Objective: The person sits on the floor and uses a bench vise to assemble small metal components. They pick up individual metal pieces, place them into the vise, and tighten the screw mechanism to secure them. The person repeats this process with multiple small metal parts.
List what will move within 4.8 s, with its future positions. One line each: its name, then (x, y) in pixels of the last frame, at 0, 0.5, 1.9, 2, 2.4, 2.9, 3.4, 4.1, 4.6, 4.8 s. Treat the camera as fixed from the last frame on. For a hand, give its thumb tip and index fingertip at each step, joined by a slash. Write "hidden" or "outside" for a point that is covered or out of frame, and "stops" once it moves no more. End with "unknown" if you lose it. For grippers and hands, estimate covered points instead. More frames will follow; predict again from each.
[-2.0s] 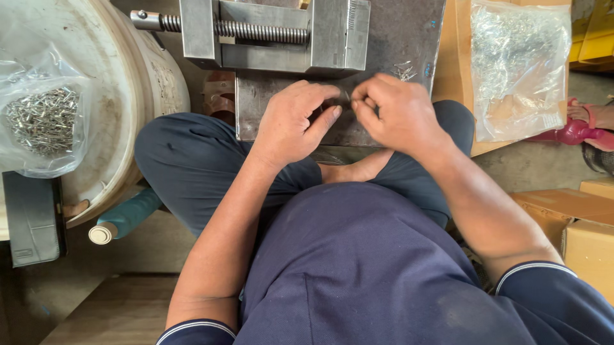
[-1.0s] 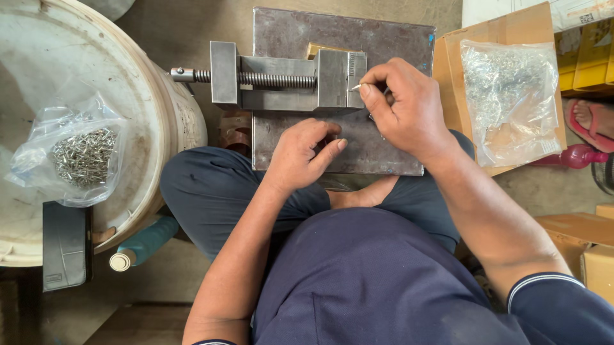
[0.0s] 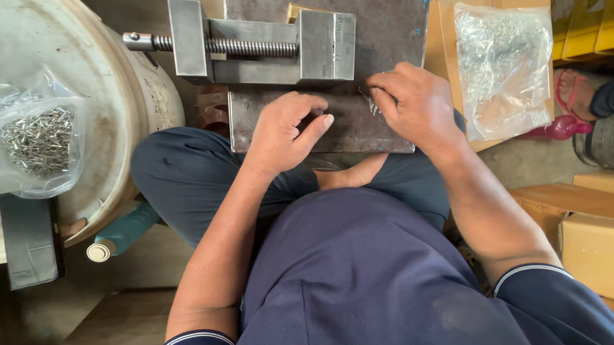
small bunch of metal pins: (371, 103) (371, 103) (371, 103) (371, 103) (371, 103) (371, 103) (379, 105) (352, 110) stops
right hand: (374, 88)/(374, 83) (358, 90)/(369, 85) (347, 62)/(355, 58) (348, 62)/(355, 58) (348, 67)/(356, 60) (378, 73)/(378, 67) (380, 109)/(382, 98) (365, 112)/(364, 103) (357, 109)/(359, 108) (362, 111)/(365, 111)

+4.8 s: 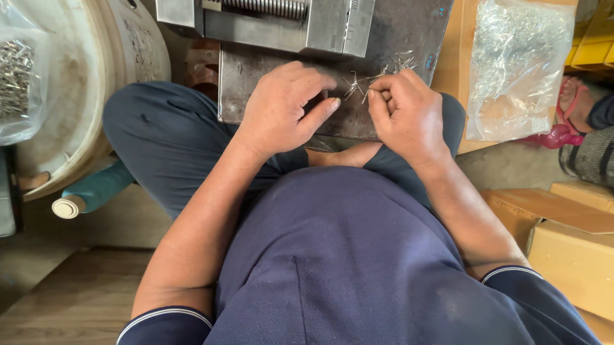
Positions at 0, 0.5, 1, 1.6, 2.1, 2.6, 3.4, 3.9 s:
small metal pin: (365, 97) (354, 96) (374, 70) (367, 34) hidden hidden hidden hidden
left hand: (336, 104)/(329, 88) (354, 114)/(343, 106) (354, 110)/(346, 94) (350, 109)/(345, 91) (344, 103)/(342, 91) stops
right hand: (372, 90)/(375, 90) (362, 91)/(367, 88) (387, 69)/(394, 67) (378, 34)/(383, 30) (398, 61)/(400, 54) (367, 89)/(370, 85) (369, 93)/(373, 83) (364, 98)/(371, 91)

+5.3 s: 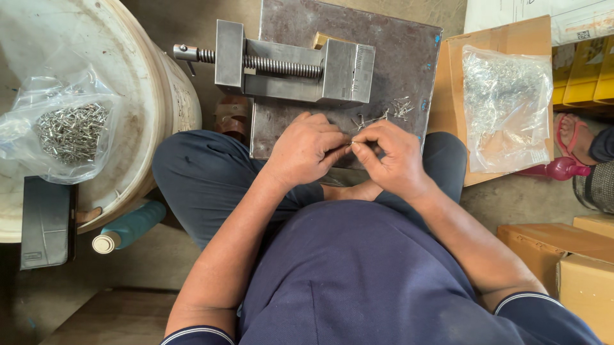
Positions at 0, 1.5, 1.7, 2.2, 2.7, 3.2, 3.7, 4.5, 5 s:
small metal pin: hidden hidden hidden (365, 125) (348, 133) (355, 130) (362, 86) hidden hidden
left hand: (348, 151)/(347, 143) (343, 142)/(342, 131) (342, 141)/(339, 130) (345, 144)/(342, 128) (345, 140)/(340, 138) (350, 145)/(346, 131) (348, 145)/(342, 131) (341, 133)/(340, 125) (340, 134)/(340, 125)
right hand: (355, 144)/(359, 139) (382, 120)/(384, 115) (378, 126)/(380, 119) (372, 124)/(376, 123) (352, 136)/(357, 134) (364, 133)/(366, 127) (371, 85)/(373, 81) (371, 139)/(372, 131) (357, 133)/(360, 131)

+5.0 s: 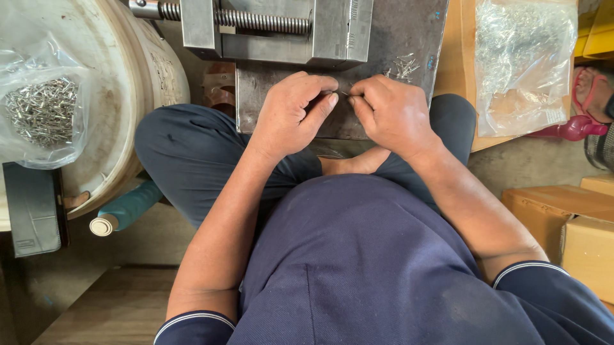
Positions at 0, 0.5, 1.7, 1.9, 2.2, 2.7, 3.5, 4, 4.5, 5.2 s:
small metal pin: (345, 94) (349, 99) (369, 73) (362, 51) (360, 49) (363, 43) (363, 43) hidden hidden hidden
left hand: (334, 98)/(333, 88) (341, 107)/(341, 101) (349, 105)/(341, 86) (346, 104)/(341, 84) (347, 105)/(341, 87) (349, 106)/(342, 89) (348, 105)/(341, 89) (346, 105)/(340, 89) (329, 86)/(328, 81) (345, 120)/(344, 109)
right hand: (354, 96)/(357, 93) (355, 101)/(360, 96) (379, 73)/(386, 69) (370, 51)/(377, 46) (368, 48)/(373, 45) (372, 41)/(378, 38) (370, 41)/(376, 36) (365, 46)/(365, 36) (357, 112)/(356, 102) (355, 109)/(351, 111)

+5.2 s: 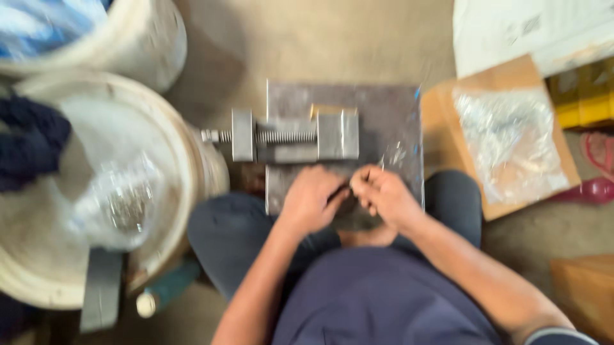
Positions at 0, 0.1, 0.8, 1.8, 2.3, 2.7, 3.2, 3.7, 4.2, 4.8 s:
small metal pin: (349, 186) (347, 186) (357, 144) hidden hidden hidden hidden hidden hidden hidden
small metal pin: hidden hidden hidden hidden hidden (361, 183) (356, 184) (351, 185) (354, 156) hidden
right hand: (355, 185)/(353, 186) (354, 188)/(351, 190) (367, 144)/(370, 141) (373, 178)/(374, 173) (367, 178)/(368, 174) (367, 187)/(368, 180) (361, 190)/(365, 186) (357, 182)/(354, 185) (364, 156)/(366, 153) (362, 146)/(362, 136)

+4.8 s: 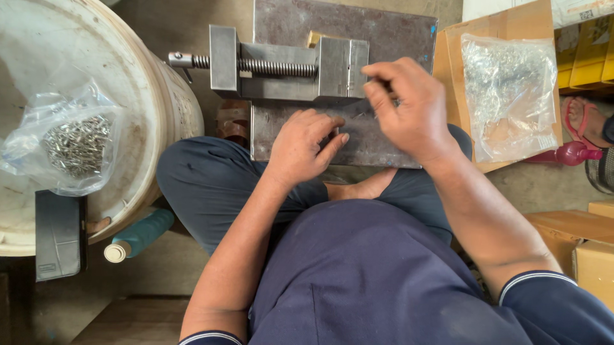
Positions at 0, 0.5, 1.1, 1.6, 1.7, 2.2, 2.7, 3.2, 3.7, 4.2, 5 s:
small metal pin: hidden (356, 115) (352, 125) (351, 134) (347, 132) (365, 100) (355, 86) hidden hidden hidden hidden
left hand: (345, 138)/(340, 125) (344, 136)/(340, 125) (345, 136)/(343, 120) (347, 140)/(340, 139) (346, 136)/(338, 136) (345, 135)/(334, 133) (345, 136)/(334, 132) (331, 121)/(326, 122) (339, 129)/(331, 126) (352, 139)/(345, 131) (349, 136)/(343, 137)
right hand: (368, 83)/(369, 71) (364, 118)/(363, 113) (362, 125)/(366, 121) (356, 138)/(354, 138) (357, 146)/(353, 136) (377, 99)/(381, 95) (361, 85)/(363, 80) (374, 110)/(375, 105) (348, 132)/(348, 122) (354, 129)/(360, 126) (354, 130)/(358, 128)

